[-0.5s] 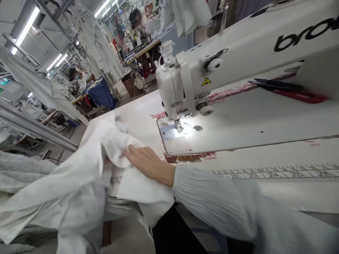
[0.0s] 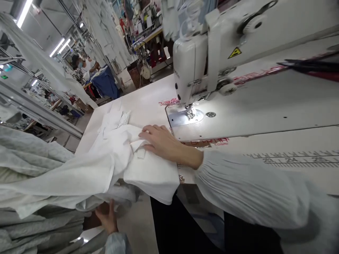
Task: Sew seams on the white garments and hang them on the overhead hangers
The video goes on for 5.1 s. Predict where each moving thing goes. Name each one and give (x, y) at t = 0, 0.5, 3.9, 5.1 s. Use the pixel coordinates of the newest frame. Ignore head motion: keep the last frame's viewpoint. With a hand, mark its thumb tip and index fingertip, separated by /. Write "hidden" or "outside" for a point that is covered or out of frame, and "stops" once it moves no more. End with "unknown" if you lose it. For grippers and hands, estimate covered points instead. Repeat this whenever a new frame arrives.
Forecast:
white garment: (109, 166) (112, 165) (138, 127) (130, 137)
black thread snips: (313, 66) (313, 66) (260, 142) (231, 139)
left hand: (111, 199)/(106, 203) (135, 181)/(134, 188) unknown
right hand: (145, 144)/(141, 139) (165, 182)/(153, 173) (252, 138)/(229, 138) (212, 135)/(222, 151)

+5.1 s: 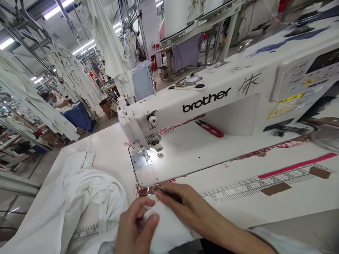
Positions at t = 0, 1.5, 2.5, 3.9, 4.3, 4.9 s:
white garment: (87, 205) (111, 178) (104, 174) (91, 198) (97, 178) (99, 165)
black thread snips: (171, 195) (179, 160) (180, 163) (198, 213) (171, 189) (166, 171)
left hand: (155, 213)/(154, 210) (139, 164)/(138, 176) (166, 181)/(164, 184) unknown
right hand: (157, 194)/(169, 208) (170, 160)/(177, 167) (169, 164)/(167, 173) (182, 212)/(180, 215) (179, 176)/(165, 180) (170, 159)/(164, 163)

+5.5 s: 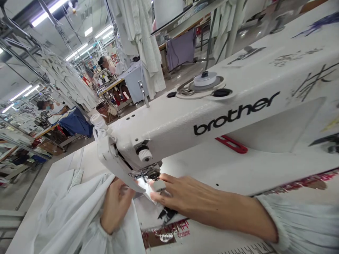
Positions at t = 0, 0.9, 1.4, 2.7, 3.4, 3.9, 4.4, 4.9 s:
white garment: (77, 212) (81, 212) (81, 213) (83, 206) (82, 205) (83, 207) stops
black thread snips: (167, 214) (164, 216) (165, 211) (165, 207) (163, 201) (162, 200) (162, 203) (165, 206)
left hand: (133, 181)/(135, 189) (140, 191)/(144, 197) (141, 193)/(148, 193) (148, 195)/(152, 196) (147, 194)/(151, 189) (146, 195)/(150, 194) (148, 197)/(148, 198) (149, 200)/(152, 194)
right hand: (171, 195)/(154, 196) (172, 196)/(160, 195) (176, 195)/(164, 198) (163, 191)/(160, 195) (165, 187)/(157, 190) (168, 186)/(158, 189) (166, 188)/(155, 190) (166, 192)/(155, 193)

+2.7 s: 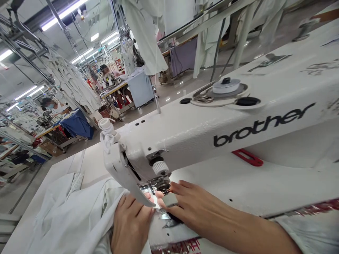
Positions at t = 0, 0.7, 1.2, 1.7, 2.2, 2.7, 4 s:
black thread snips: (172, 221) (169, 213) (168, 213) (169, 216) (172, 221) (172, 223) (165, 206)
left hand: (154, 208)/(158, 208) (153, 206)/(156, 200) (152, 207)/(155, 205) (154, 210)/(153, 209) (156, 214)/(157, 206) (156, 212)/(158, 208) (139, 193)/(145, 205)
right hand: (170, 202)/(166, 207) (171, 198)/(163, 201) (174, 197)/(163, 200) (172, 200)/(161, 200) (173, 204)/(161, 204) (172, 206)/(159, 205) (173, 194)/(161, 196)

